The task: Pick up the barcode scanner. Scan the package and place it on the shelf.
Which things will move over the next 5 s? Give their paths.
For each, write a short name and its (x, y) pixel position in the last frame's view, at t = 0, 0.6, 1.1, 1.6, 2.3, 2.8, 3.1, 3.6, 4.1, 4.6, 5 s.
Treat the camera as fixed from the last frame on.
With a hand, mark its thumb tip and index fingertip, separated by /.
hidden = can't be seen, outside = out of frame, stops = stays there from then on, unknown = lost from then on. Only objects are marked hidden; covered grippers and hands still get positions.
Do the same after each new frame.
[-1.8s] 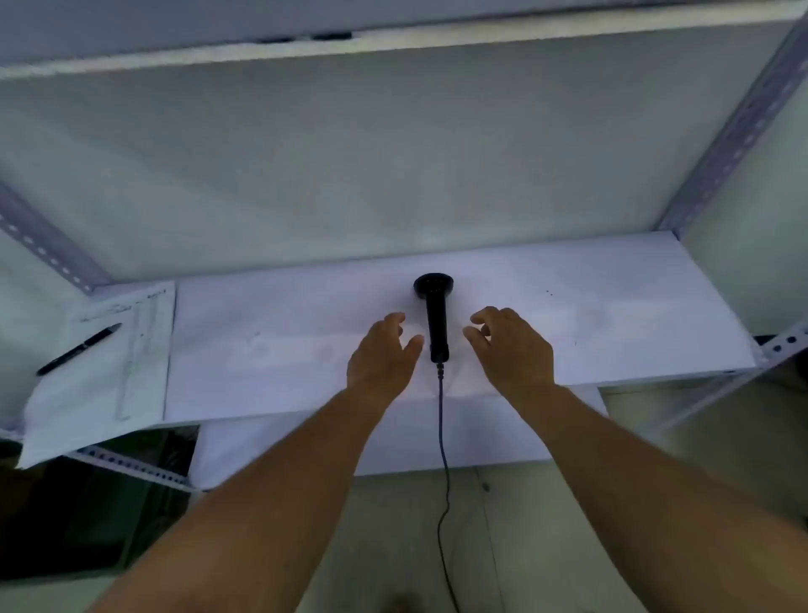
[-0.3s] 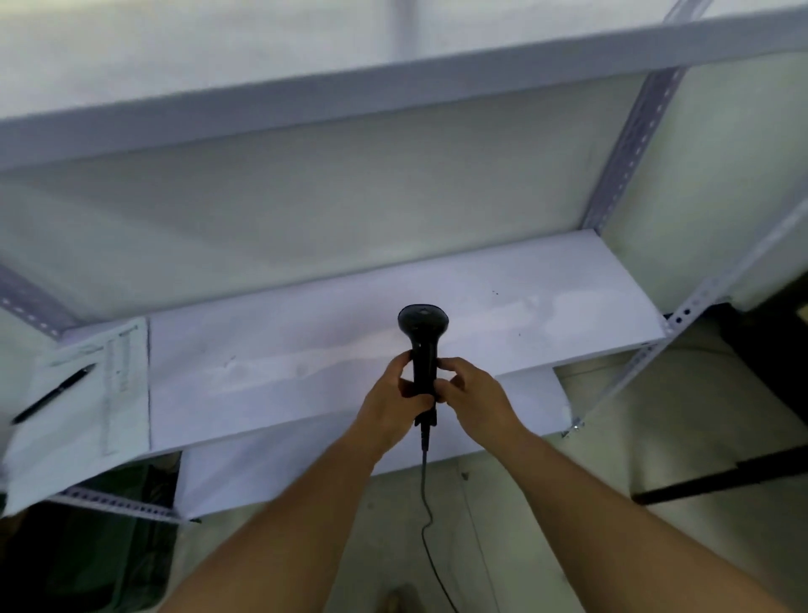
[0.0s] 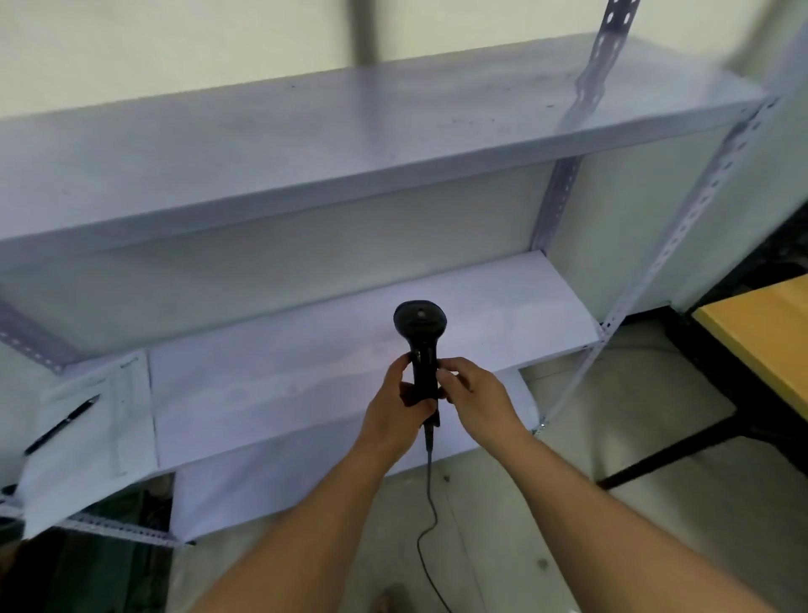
black barcode scanner: (422, 351) (552, 299) outside outside outside outside outside outside outside outside outside
left hand: (432, 398)/(416, 351) (534, 381)/(533, 306) outside outside outside outside outside outside outside outside outside
right hand: (442, 370)/(430, 365) (506, 297)/(600, 211) outside outside outside outside outside outside outside outside outside

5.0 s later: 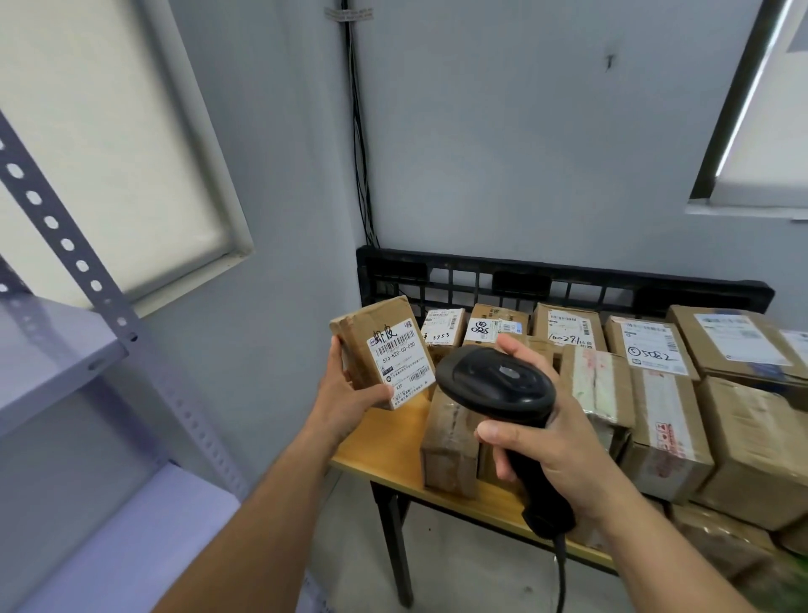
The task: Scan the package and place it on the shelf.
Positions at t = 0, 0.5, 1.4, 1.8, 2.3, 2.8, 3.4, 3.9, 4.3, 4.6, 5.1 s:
black barcode scanner: (506, 413) (439, 402) (89, 387) (58, 363) (53, 334) (76, 339) (227, 376) (464, 390) (590, 369) (612, 366) (560, 366)
small cardboard box with white label: (384, 351) (298, 328) outside outside outside outside outside stops
taped cardboard box with handwritten characters on label: (538, 354) (538, 354) (538, 354) (538, 354) (538, 354) (538, 354) (538, 354) (538, 354) (538, 354) (515, 375) (484, 347)
left hand: (394, 393)/(340, 334) (312, 370)/(245, 328) outside outside outside outside (30, 327)/outside (404, 366)/(370, 339) (531, 367)/(521, 368) (548, 378)/(495, 364) (484, 369)/(454, 334)
right hand: (476, 438)/(493, 337) (408, 439)/(419, 310) (67, 425)/(33, 302) (41, 397)/(4, 285) (40, 364)/(13, 260) (68, 367)/(46, 268) (196, 411)/(210, 293) (429, 419)/(451, 309) (555, 390)/(590, 292) (576, 379)/(622, 294) (525, 380)/(574, 298)

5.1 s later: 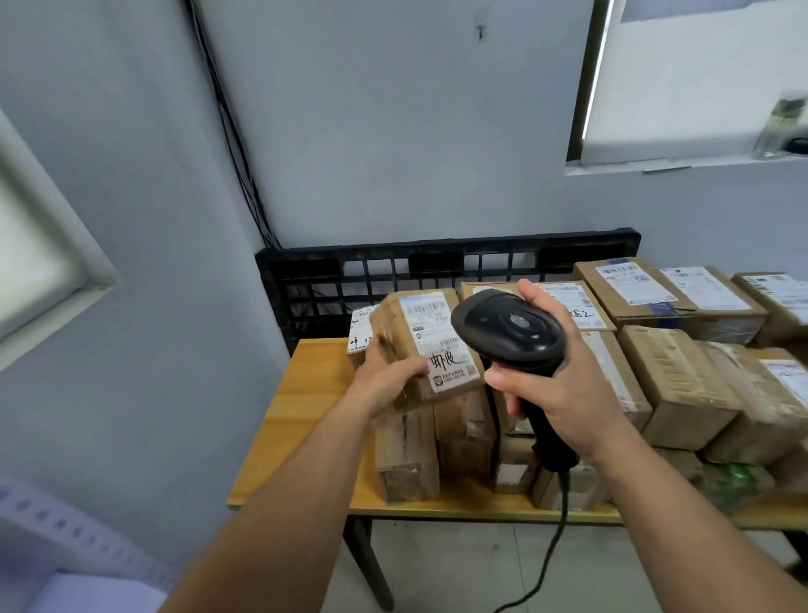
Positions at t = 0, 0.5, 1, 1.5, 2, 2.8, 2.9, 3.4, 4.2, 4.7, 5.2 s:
black barcode scanner: (518, 359) (475, 363) (486, 384) (523, 374) (564, 396) (583, 403) (567, 402) (272, 451) outside outside outside
taped cardboard box with handwritten characters on label: (425, 346) (370, 335) (366, 336) (371, 329) (349, 331) (327, 339) (313, 335) outside outside outside outside
left hand: (430, 368)/(389, 335) (374, 372)/(325, 313) (369, 375)/(318, 318) (380, 369)/(320, 316) (365, 377)/(303, 324) (353, 387)/(269, 330) (337, 384)/(248, 327) outside unknown
right hand: (486, 383)/(516, 282) (443, 388)/(464, 281) (459, 414)/(465, 306) (495, 400)/(492, 301) (538, 430)/(525, 319) (553, 438)/(542, 313) (541, 440)/(525, 305) (244, 529)/(204, 334) outside outside outside

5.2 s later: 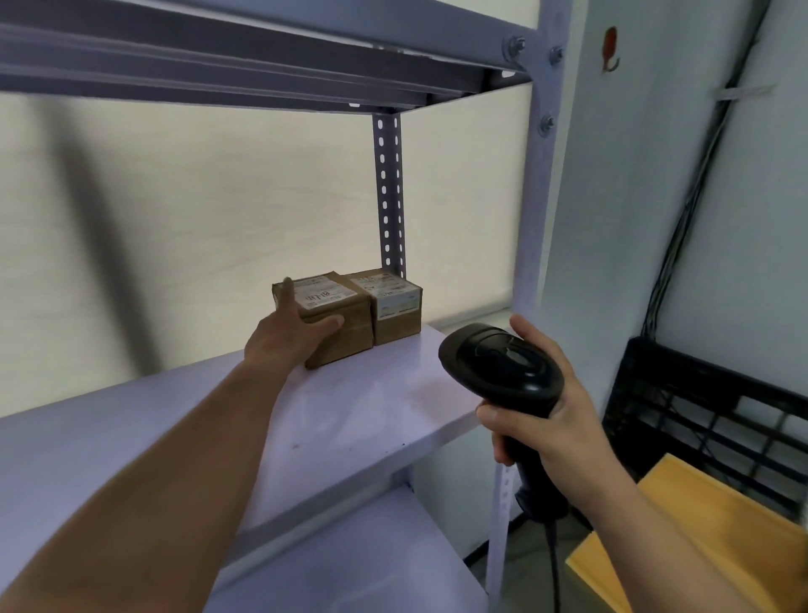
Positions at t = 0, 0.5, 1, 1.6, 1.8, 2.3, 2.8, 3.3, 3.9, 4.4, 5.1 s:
black barcode scanner: (510, 397) (745, 520) outside outside outside outside outside outside outside outside (783, 515)
taped cardboard box with handwritten characters on label: (324, 317) (299, 308) stops
small cardboard box marked 3753: outside outside outside outside outside outside outside outside outside outside (439, 275)
left hand: (338, 316)/(288, 279) (483, 360)/(440, 325) outside/(756, 481) outside outside/(804, 486) outside outside/(804, 456) outside outside (784, 496)/(709, 375) (430, 310)/(361, 244)
right hand: (479, 418)/(508, 320) (697, 551)/(731, 407) outside outside outside outside outside outside outside outside (715, 547)/(769, 397)

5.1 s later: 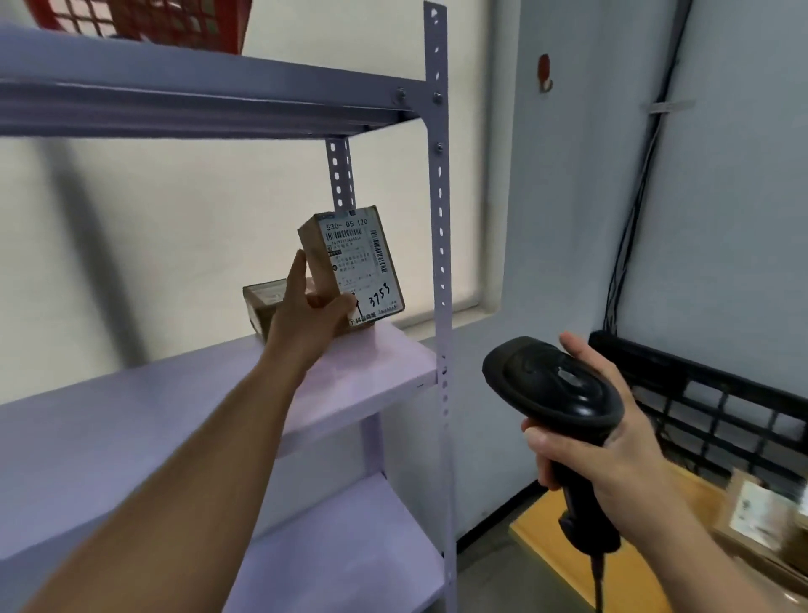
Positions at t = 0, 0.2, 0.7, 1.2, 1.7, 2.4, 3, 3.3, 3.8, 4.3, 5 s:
black barcode scanner: (562, 420) (524, 392) (490, 379) (485, 377) (489, 388) (738, 512) outside outside outside outside outside
small cardboard box marked 3753: (352, 268) (338, 241) (334, 259) (337, 268) stops
taped cardboard box marked 7786: outside outside outside outside outside outside outside outside outside (696, 605) (682, 473)
left hand: (352, 297)/(299, 247) (337, 259)/(286, 224) (322, 253)/(296, 233) (352, 276)/(320, 247) (351, 275)/(319, 248) (500, 409)/(457, 370) outside/(778, 570) outside outside/(746, 609) outside/(664, 546) (701, 536)/(629, 442)
right hand: (524, 448)/(556, 340) (495, 419)/(520, 322) (465, 403)/(489, 317) (461, 400)/(486, 318) (465, 410)/(491, 328) (697, 539)/(728, 412) outside outside outside outside outside

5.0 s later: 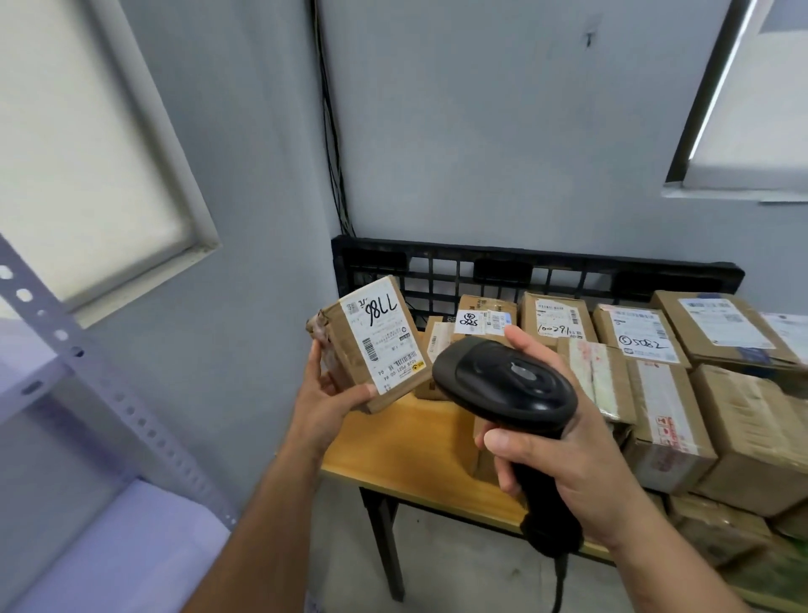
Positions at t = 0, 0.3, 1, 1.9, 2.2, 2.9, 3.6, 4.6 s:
black barcode scanner: (515, 418) (537, 428) (599, 443) (704, 485) (628, 457) (92, 491) outside outside
taped cardboard box marked 7786: (371, 344) (364, 322) (370, 319) (384, 360) (328, 344) outside outside outside
left hand: (374, 392)/(319, 339) (368, 371)/(311, 320) (379, 368)/(319, 316) (417, 418)/(315, 362) (345, 411)/(251, 354) outside outside outside
right hand: (485, 454)/(504, 329) (507, 467)/(517, 340) (567, 480)/(572, 361) (677, 532)/(652, 367) (591, 507)/(591, 341) (50, 570)/(16, 364) outside outside

